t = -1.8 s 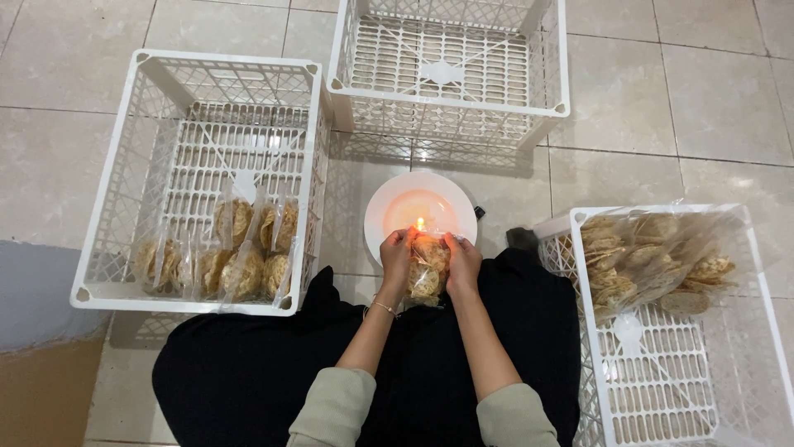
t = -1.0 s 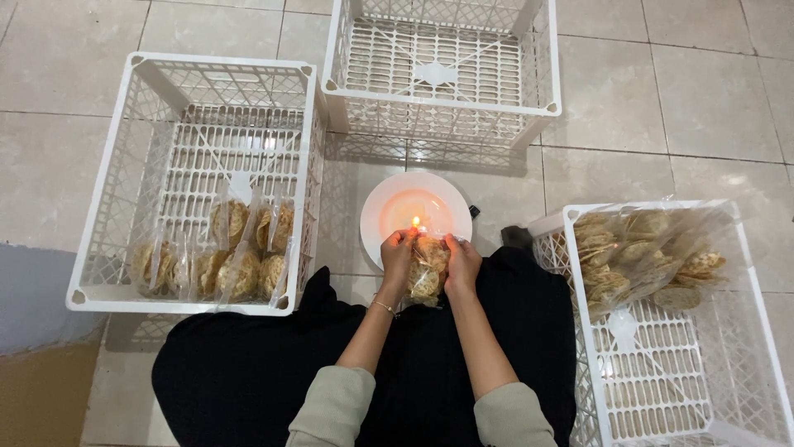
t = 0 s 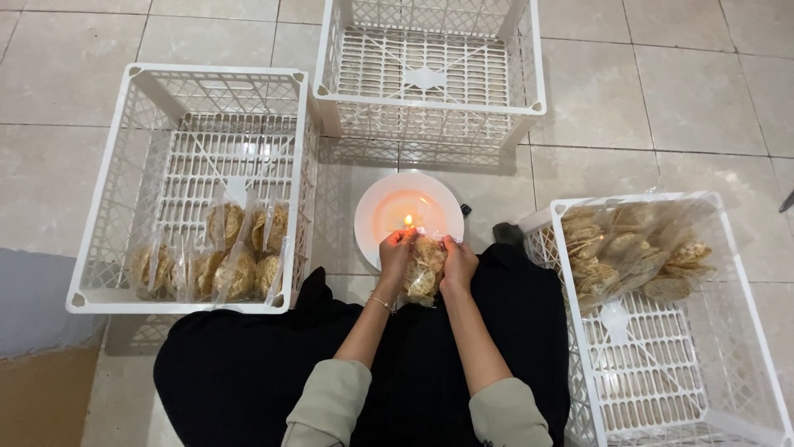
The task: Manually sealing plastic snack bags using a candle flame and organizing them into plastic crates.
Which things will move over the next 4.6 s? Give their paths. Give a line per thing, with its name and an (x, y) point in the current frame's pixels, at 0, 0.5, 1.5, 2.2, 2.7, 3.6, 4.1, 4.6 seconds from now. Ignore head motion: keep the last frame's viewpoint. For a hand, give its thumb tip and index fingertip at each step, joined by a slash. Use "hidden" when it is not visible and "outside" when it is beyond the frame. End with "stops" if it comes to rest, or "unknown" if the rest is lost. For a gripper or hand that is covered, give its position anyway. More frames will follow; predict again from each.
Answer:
clear plastic bag of round crackers: (423, 269) (424, 272) (424, 282) (424, 284) (418, 285) (415, 288) (423, 294) (431, 295)
left hand: (415, 228)/(418, 236) (416, 231)/(419, 239) (433, 245)/(435, 248) (432, 254)/(425, 240) (424, 251)/(421, 247) (425, 267)/(419, 255) (431, 270)/(433, 257) (437, 272)/(441, 260)
right hand: (446, 235)/(443, 241) (455, 239)/(466, 231) (442, 248)/(438, 224) (433, 253)/(430, 252) (428, 256)/(427, 254) (426, 259)/(425, 248) (432, 262)/(427, 248) (449, 263)/(436, 253)

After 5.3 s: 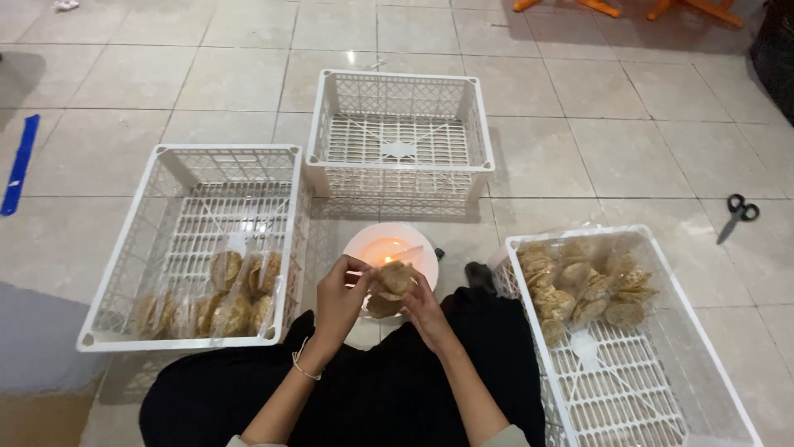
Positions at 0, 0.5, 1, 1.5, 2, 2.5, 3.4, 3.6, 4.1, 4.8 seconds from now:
clear plastic bag of round crackers: (391, 288) (360, 314) (286, 301) (137, 247) (191, 258) (207, 270) (220, 273) stops
clear plastic bag of round crackers: (552, 329) (552, 329) (552, 329) (552, 329) (552, 329) (552, 329) (552, 329) (552, 329) (546, 329) (537, 324)
left hand: (373, 273)/(369, 272) (353, 304)/(346, 293) (278, 297)/(273, 282) (130, 259)/(120, 247) (189, 242)/(183, 250) (206, 256)/(211, 267) (402, 268)/(400, 247) (480, 295)/(483, 274) (579, 344)/(584, 324) (572, 320)/(559, 289)
right hand: (395, 291)/(403, 266) (372, 315)/(365, 297) (362, 311)/(357, 290) (361, 316)/(355, 302) (367, 315)/(361, 301) (358, 317)/(353, 306) (456, 286)/(450, 296) (550, 301)/(541, 322) (589, 349)/(581, 342) (565, 345)/(560, 334)

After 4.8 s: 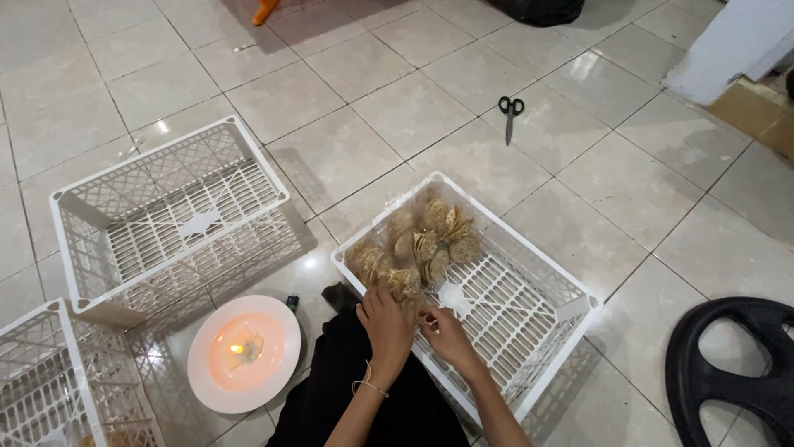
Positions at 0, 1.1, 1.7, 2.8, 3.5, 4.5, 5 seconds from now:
clear plastic bag of round crackers: (413, 304) (428, 277) (397, 313) outside (239, 411) (265, 396) (277, 379)
left hand: (410, 301)/(387, 282) (424, 297)/(420, 288) (387, 304)/(382, 288) outside (181, 413)/(180, 401) (222, 383)/(225, 379) (240, 366)/(233, 353)
right hand: (421, 323)/(415, 314) (426, 310)/(439, 289) (384, 323)/(402, 289) (264, 423)/(288, 421) (246, 375)/(254, 368) (251, 391)/(252, 348) (277, 340)/(268, 341)

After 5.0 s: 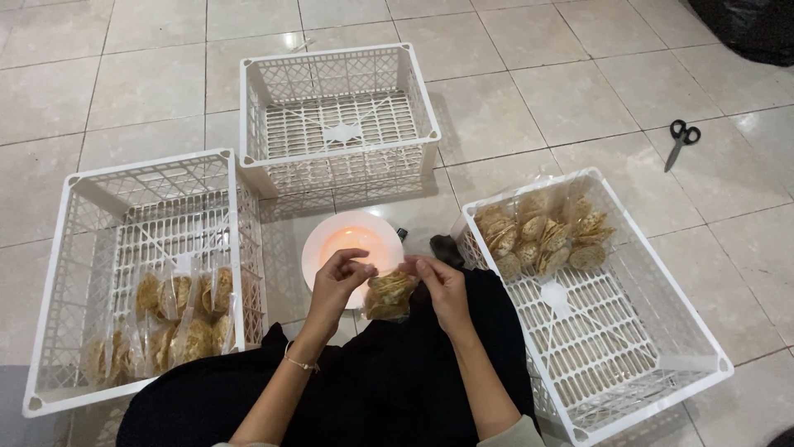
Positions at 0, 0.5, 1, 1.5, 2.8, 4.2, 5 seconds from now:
clear plastic bag of round crackers: (390, 294) (405, 284) (398, 292) (393, 300) (370, 308) stops
left hand: (376, 268)/(369, 254) (383, 264)/(383, 261) (371, 280)/(372, 279) (363, 292)/(362, 294) (344, 288)/(346, 280) (356, 296)/(355, 296) (366, 299)/(364, 302)
right hand: (415, 260)/(404, 258) (432, 252)/(424, 249) (417, 262)/(411, 260) (408, 269)/(401, 272) (387, 293)/(381, 279) (381, 289)/(373, 282) (375, 293)/(370, 293)

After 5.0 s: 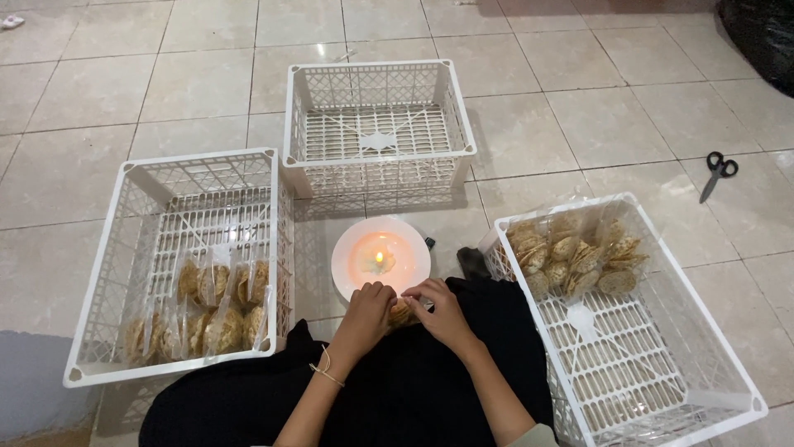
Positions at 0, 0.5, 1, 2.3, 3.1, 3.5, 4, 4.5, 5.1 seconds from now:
clear plastic bag of round crackers: (401, 313) (402, 313) (397, 306) (405, 307) (404, 307) (409, 308) (531, 306) (649, 374) (629, 408)
left hand: (396, 302)/(393, 305) (399, 293)/(398, 306) (395, 283)/(395, 297) (401, 285)/(402, 297) (402, 288)/(400, 294) (409, 290)/(409, 295) (542, 288)/(540, 292) (682, 347)/(666, 351) (657, 403)/(642, 401)
right hand: (407, 298)/(402, 297) (416, 295)/(402, 290) (415, 288)/(408, 279) (421, 282)/(414, 276) (415, 293)/(409, 291) (422, 290)/(415, 283) (566, 307)/(570, 284) (684, 370)/(680, 363) (650, 409)/(649, 402)

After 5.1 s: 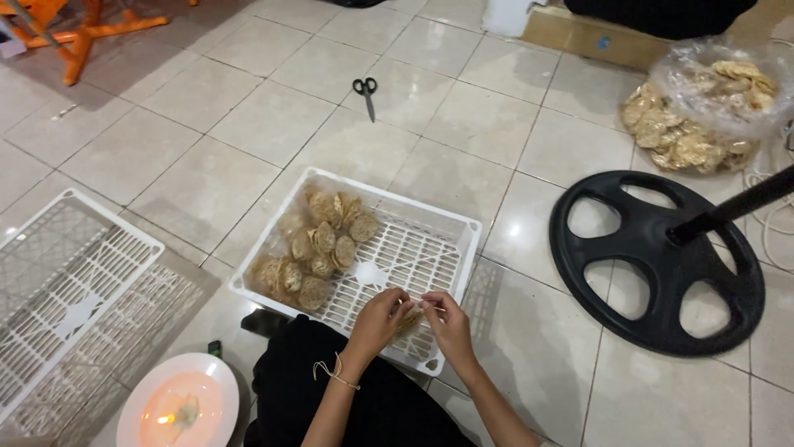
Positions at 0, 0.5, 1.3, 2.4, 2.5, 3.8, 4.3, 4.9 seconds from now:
clear plastic bag of round crackers: (411, 318) (407, 322) (405, 322) (391, 325) (391, 330) (385, 324) stops
left hand: (413, 301)/(411, 306) (411, 308)/(409, 310) (402, 310)/(399, 314) (384, 308)/(389, 317) (386, 313)/(388, 323) (374, 302)/(379, 320) (378, 304)/(375, 310) (371, 309)/(378, 307)
right hand: (423, 302)/(421, 297) (416, 308)/(413, 305) (413, 309)/(408, 305) (401, 315)/(396, 310) (400, 321)/(397, 318) (392, 321)/(389, 309) (394, 312)/(390, 313) (393, 301)/(390, 303)

